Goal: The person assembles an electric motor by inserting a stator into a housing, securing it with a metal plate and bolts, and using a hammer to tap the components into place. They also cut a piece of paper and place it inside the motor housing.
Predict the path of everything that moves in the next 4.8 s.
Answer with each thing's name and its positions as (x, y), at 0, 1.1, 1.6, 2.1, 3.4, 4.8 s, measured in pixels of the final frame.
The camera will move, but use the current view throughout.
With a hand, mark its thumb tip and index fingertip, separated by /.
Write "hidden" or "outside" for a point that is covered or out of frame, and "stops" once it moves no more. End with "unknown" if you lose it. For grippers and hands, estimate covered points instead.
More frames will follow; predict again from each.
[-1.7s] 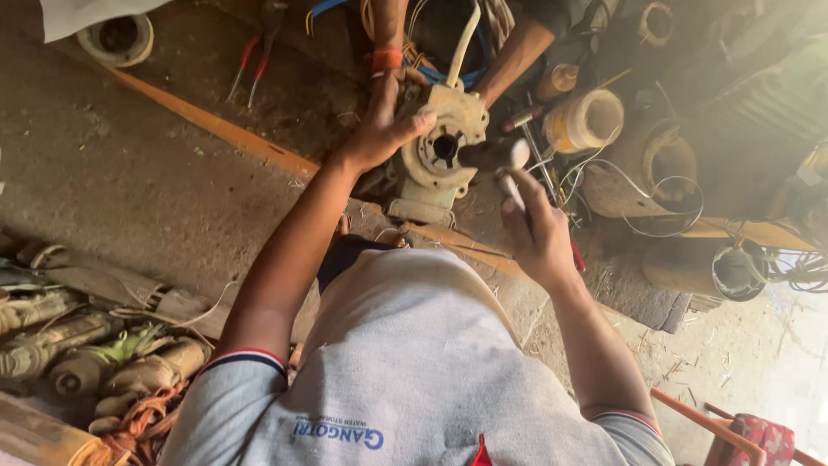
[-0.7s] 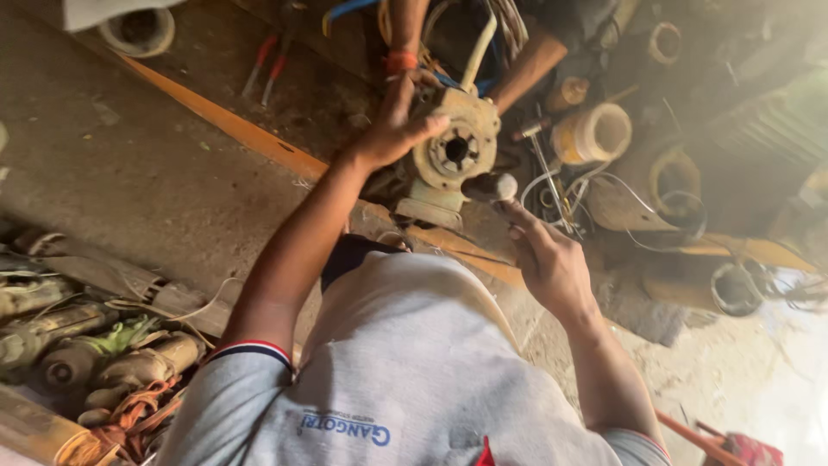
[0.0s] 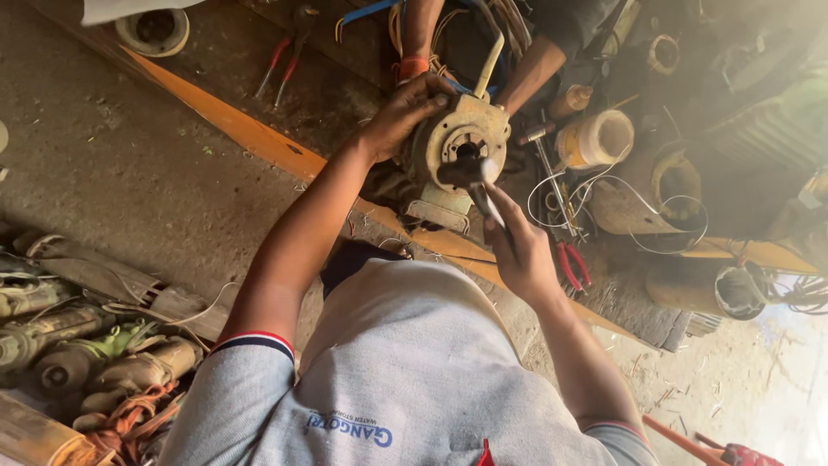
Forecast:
hammer: (476, 188) (487, 175) (500, 185) (603, 189) (566, 170) (572, 140)
left hand: (444, 102)/(451, 99) (448, 103)/(456, 99) (452, 105)/(458, 100) (462, 120)/(459, 96) (464, 117)/(462, 93) (453, 100)/(459, 98)
right hand: (492, 225)/(494, 187) (495, 222)/(489, 181) (478, 205)/(479, 169) (559, 243)/(609, 212) (562, 225)/(583, 195) (558, 191)/(577, 153)

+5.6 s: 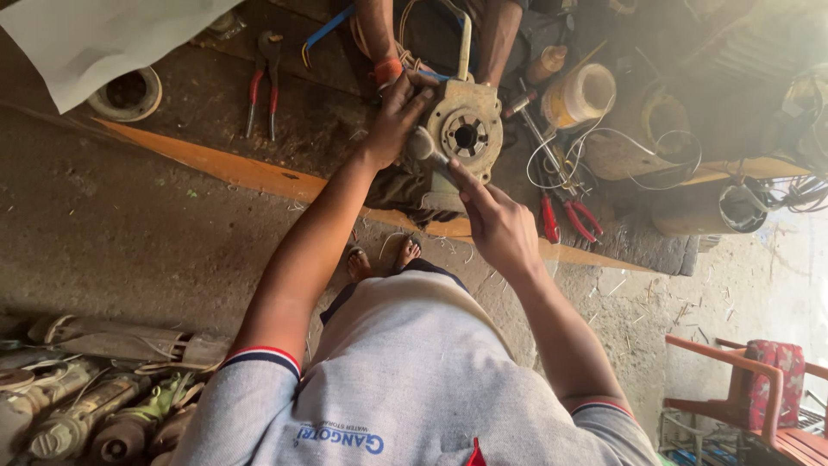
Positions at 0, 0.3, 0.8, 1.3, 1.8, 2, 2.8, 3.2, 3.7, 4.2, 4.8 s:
hammer: (437, 158) (546, 170) (535, 127) (522, 98) (499, 82) stops
cylindrical motor housing with end plate: (459, 137) (459, 141) (461, 134) (454, 132) (435, 121) (444, 127) (438, 141) (439, 136) (426, 129) (356, 135) (374, 124)
left hand: (428, 93)/(434, 86) (434, 92)/(434, 82) (450, 104)/(438, 70) (444, 98)/(430, 59) (393, 62)/(422, 57) (379, 71)/(413, 60) (359, 106)/(388, 109) (365, 97)/(392, 100) (356, 87)/(377, 92) (310, 86)/(302, 91) (373, 82)/(343, 73)
right hand: (468, 194)/(461, 166) (547, 201)/(553, 167) (544, 164)/(550, 139) (528, 98)/(539, 71) (422, 129)/(462, 61) (436, 135)/(474, 70) (446, 139)/(509, 76) (454, 126)/(523, 93) (453, 134)/(503, 100) (455, 147)/(419, 132) (397, 153)/(377, 139)

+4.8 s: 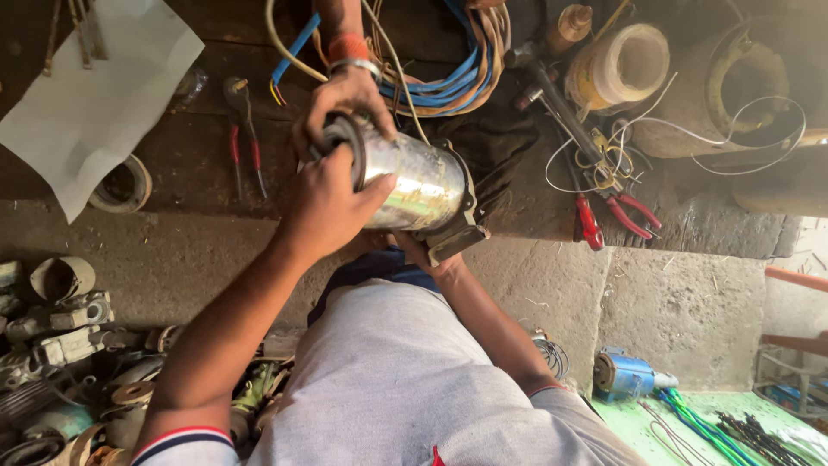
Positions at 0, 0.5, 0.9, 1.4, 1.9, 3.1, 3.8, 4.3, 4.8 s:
cylindrical motor housing with end plate: (404, 181) (430, 168) (429, 174) (448, 205) (441, 184) (436, 193) (439, 203) stops
white paper sheet: (97, 93) (97, 93) (97, 93) (97, 93) (97, 93) (97, 93) (97, 93) (64, 157) (168, 152)
left hand: (391, 180)/(359, 170) (469, 173)/(432, 150) (489, 202)/(448, 165) (434, 222)/(420, 199) (426, 218)/(429, 207) (424, 186)/(380, 184) (228, 194)/(221, 193) (150, 135)/(117, 112) unknown
right hand: (434, 198)/(411, 184) (449, 196)/(420, 187) (494, 215)/(453, 232) (540, 203)/(539, 195) (467, 236)/(446, 200) (467, 237)/(452, 225) (558, 180)/(564, 168) (633, 208)/(636, 200) (620, 188)/(620, 170)

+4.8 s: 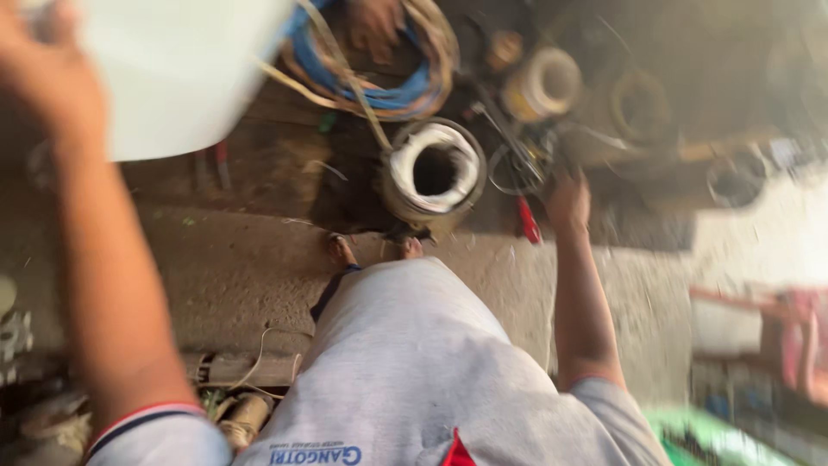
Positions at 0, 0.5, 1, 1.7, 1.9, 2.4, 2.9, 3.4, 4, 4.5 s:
white paper sheet: (140, 85) (251, 84) (264, 80) (261, 79) (264, 75) (247, 94) (240, 98) (231, 113) (245, 131) (248, 154)
large scissors: hidden (549, 142) (655, 155) (353, 218) (364, 222) (327, 184) (322, 185) (304, 165) (313, 171) (307, 167)
right hand: (552, 179)/(551, 163) (532, 166)/(549, 158) (657, 211)/(662, 207) (370, 262)/(380, 255) (372, 247)/(385, 260) (333, 207)/(344, 226) (330, 216)/(342, 229) (312, 190)/(321, 209) (321, 195)/(323, 205) (312, 186)/(318, 211)

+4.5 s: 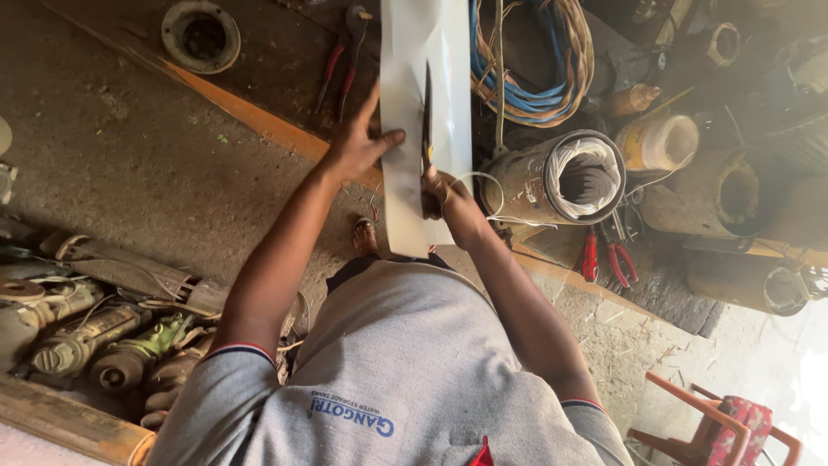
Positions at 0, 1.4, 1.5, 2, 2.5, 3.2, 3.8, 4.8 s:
white paper sheet: (427, 123) (418, 122) (437, 111) (272, 171) (333, 266) stops
white paper strip: hidden hidden hidden (180, 181) (345, 151) (628, 205) (579, 218) (566, 190)
large scissors: (428, 149) (413, 131) (409, 145) (704, 233) (605, 209) hidden hidden hidden
left hand: (404, 133)/(376, 71) (391, 93)/(400, 71) (392, 102)/(400, 81) (187, 143)/(170, 132) (344, 97)/(351, 81) (571, 99)/(588, 51) (553, 142)/(562, 128) (503, 118)/(497, 116)
right hand: (429, 168)/(415, 192) (412, 175)/(407, 191) (409, 183)/(406, 198) (623, 254)/(616, 260) (588, 225)/(601, 220) (640, 170)/(648, 159) (584, 191)/(587, 195) (574, 150)/(577, 146)

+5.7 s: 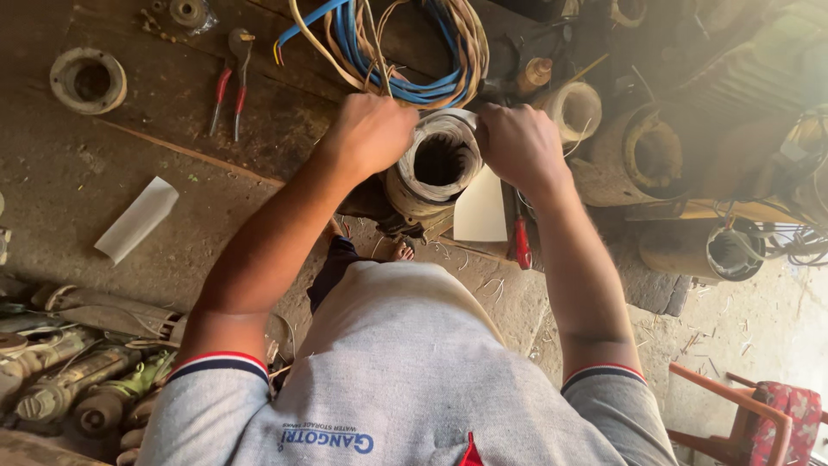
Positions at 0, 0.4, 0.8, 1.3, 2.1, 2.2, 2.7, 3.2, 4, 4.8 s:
cylindrical motor housing with end plate: (435, 166) (435, 166) (435, 166) (435, 166) (435, 166) (435, 166) (435, 166) (435, 166) (445, 187) (443, 179)
white paper strip: (479, 194) (464, 124) (457, 128) (425, 118) (417, 113) (416, 118) (447, 118) (483, 137) stops
coil of blue and tan cable: (404, 41) (404, 41) (404, 41) (404, 41) (404, 41) (404, 41) (404, 41) (404, 41) (409, 35) (472, 28)
left hand: (411, 123)/(402, 122) (409, 125)/(401, 124) (413, 130)/(392, 127) (390, 153)/(382, 127) (399, 118)/(397, 110) (405, 122)/(395, 108) (415, 190)/(418, 179) (402, 215)/(400, 176) (377, 55)/(330, 24) (424, 73)/(411, 42)
right hand: (480, 122)/(487, 127) (472, 142)/(455, 104) (469, 163)/(469, 114) (472, 179)/(468, 113) (427, 123)/(424, 98) (421, 127)/(419, 94) (424, 214)/(434, 170) (491, 212)/(516, 166) (461, 228)/(464, 217) (466, 219)/(468, 213)

